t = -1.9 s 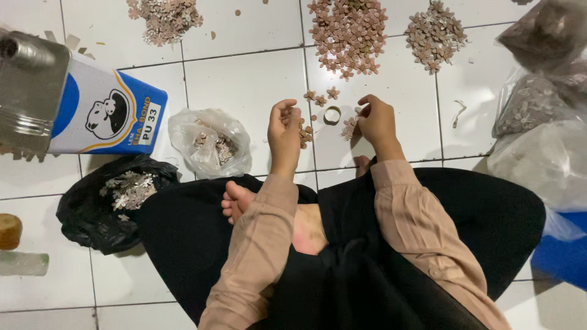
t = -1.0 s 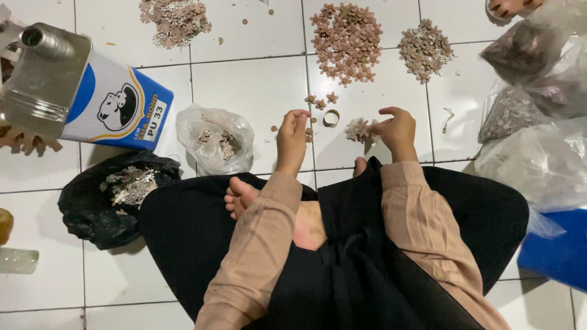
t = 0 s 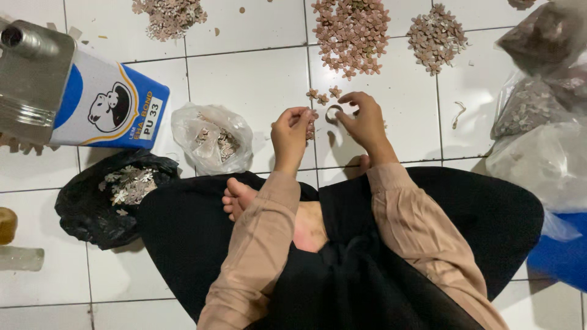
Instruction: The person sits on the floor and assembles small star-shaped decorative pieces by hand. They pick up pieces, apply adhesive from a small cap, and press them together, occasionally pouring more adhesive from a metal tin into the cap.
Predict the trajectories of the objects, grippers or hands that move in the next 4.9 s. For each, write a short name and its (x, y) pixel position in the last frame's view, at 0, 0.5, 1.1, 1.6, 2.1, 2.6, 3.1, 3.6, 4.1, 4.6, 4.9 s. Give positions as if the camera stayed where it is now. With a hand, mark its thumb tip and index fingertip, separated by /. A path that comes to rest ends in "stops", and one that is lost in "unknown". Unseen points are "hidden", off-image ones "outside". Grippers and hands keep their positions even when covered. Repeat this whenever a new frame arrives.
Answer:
small pink flower cutout: (312, 116) (315, 106) (316, 103) (315, 110) (314, 113) stops
left hand: (310, 112)/(311, 111) (310, 102)/(311, 101) (312, 102)/(312, 98) (308, 109)/(306, 98) (308, 114)/(301, 98) (308, 114)/(301, 99) (307, 113)/(300, 98) (308, 115)/(300, 98) stops
right hand: (336, 115)/(341, 101) (329, 113)/(334, 105) (330, 115)/(337, 103) (343, 123)/(334, 106) (328, 135)/(315, 111) (337, 130)/(316, 111) stops

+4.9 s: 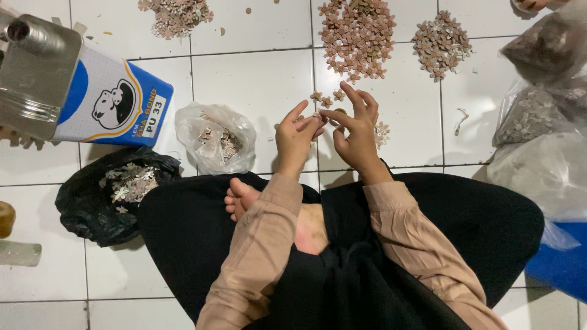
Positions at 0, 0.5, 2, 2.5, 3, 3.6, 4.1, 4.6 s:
small pink flower cutout: (319, 116) (321, 115) (317, 115) (305, 107) (314, 107) (319, 112) (351, 98) (344, 100)
left hand: (315, 119)/(307, 101) (313, 119)/(305, 102) (316, 119)/(304, 101) (302, 113)/(289, 100) (309, 115)/(296, 98) (314, 116)/(302, 95) (315, 113)/(313, 110) (320, 116)/(308, 101)
right hand: (344, 130)/(322, 113) (350, 128)/(329, 112) (345, 131)/(323, 115) (314, 122)/(307, 102) (328, 108)/(345, 73) (326, 109)/(347, 74) (347, 101)/(357, 78) (341, 106)/(345, 87)

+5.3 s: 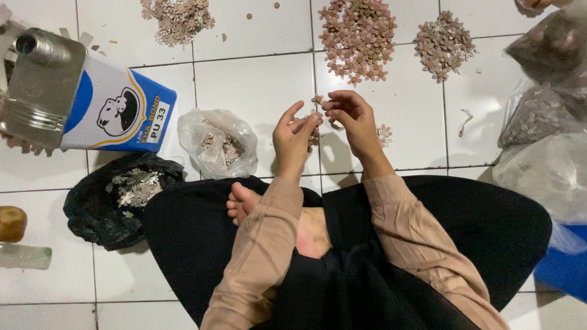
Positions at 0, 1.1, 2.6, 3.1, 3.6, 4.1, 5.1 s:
small round metal cap: (337, 123) (337, 123) (362, 116) (387, 112) (382, 109) stops
small pink flower cutout: (327, 110) (352, 97) (363, 98) stops
left hand: (315, 118)/(303, 104) (308, 112)/(297, 98) (361, 136)/(357, 107) (386, 124)/(384, 98) (378, 127)/(382, 96) (375, 125)/(376, 89) (379, 127)/(374, 100)
right hand: (334, 113)/(332, 97) (360, 95)/(368, 82) (408, 137)/(406, 121) (399, 127)/(403, 107) (383, 125)/(385, 101) (379, 125)/(379, 108) (390, 127)/(392, 109)

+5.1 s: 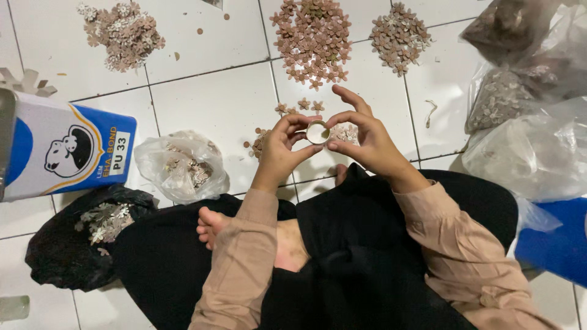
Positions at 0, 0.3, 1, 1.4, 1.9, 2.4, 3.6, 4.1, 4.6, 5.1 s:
left hand: (321, 147)/(312, 121) (313, 145)/(315, 117) (314, 135)/(323, 117) (311, 132)/(322, 117) (307, 135)/(317, 115) (311, 133)/(320, 119) (313, 138)/(315, 120) (309, 138)/(309, 119) (317, 134)/(316, 125) (333, 143)/(318, 111)
right hand: (328, 149)/(327, 130) (332, 149)/(329, 131) (319, 146)/(330, 109) (319, 142)/(331, 104) (344, 133)/(344, 113) (333, 142)/(327, 127) (323, 135)/(323, 120) (321, 129)/(322, 114) (329, 126)/(331, 114) (333, 116)/(344, 102)

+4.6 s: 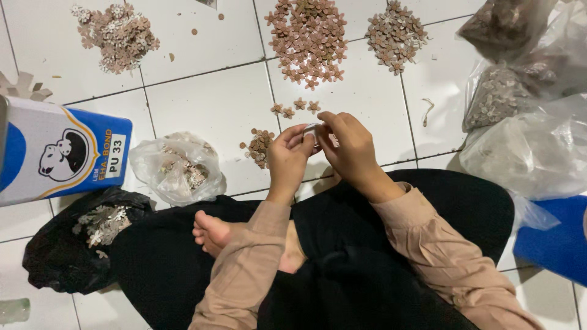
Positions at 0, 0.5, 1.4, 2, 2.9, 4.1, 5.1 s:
small round metal cap: (313, 137) (317, 128) (321, 145) (308, 135) (314, 145) (313, 141) (329, 135)
white plastic inner seal: hidden (317, 128) (320, 145) (308, 136) (313, 145) (328, 138) (540, 63)
left hand: (310, 135)/(310, 125) (326, 144)/(310, 112) (331, 150)/(317, 123) (317, 134)/(300, 115) (327, 148)/(311, 128) (329, 144)/(312, 120) (348, 147)/(334, 123)
right hand: (321, 127)/(322, 116) (325, 117)/(336, 103) (349, 150)/(336, 143) (338, 153)/(314, 126) (332, 152)/(324, 140) (334, 145)/(336, 138) (550, 66)/(557, 65)

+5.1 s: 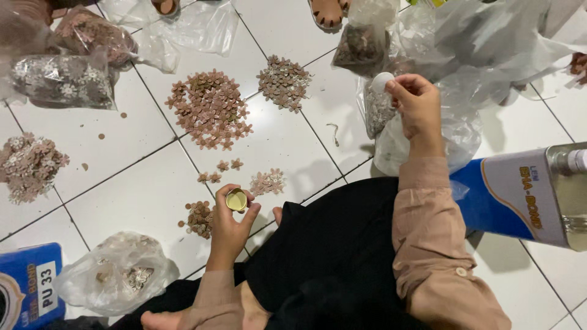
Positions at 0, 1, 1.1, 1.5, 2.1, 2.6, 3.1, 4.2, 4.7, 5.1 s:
small round metal cap: (238, 200) outside outside outside outside outside outside outside (76, 307) (230, 225)
white plastic inner seal: (382, 83) (203, 216) (141, 250) outside outside outside outside outside outside hidden
left hand: (259, 204)/(239, 187) outside outside outside outside outside outside outside (101, 307)/(57, 300) (249, 232)/(221, 214)
right hand: (390, 84)/(395, 81) (181, 238)/(193, 225) (111, 281)/(125, 268) outside outside outside outside outside (211, 200)/(212, 197) (267, 182)/(265, 176)

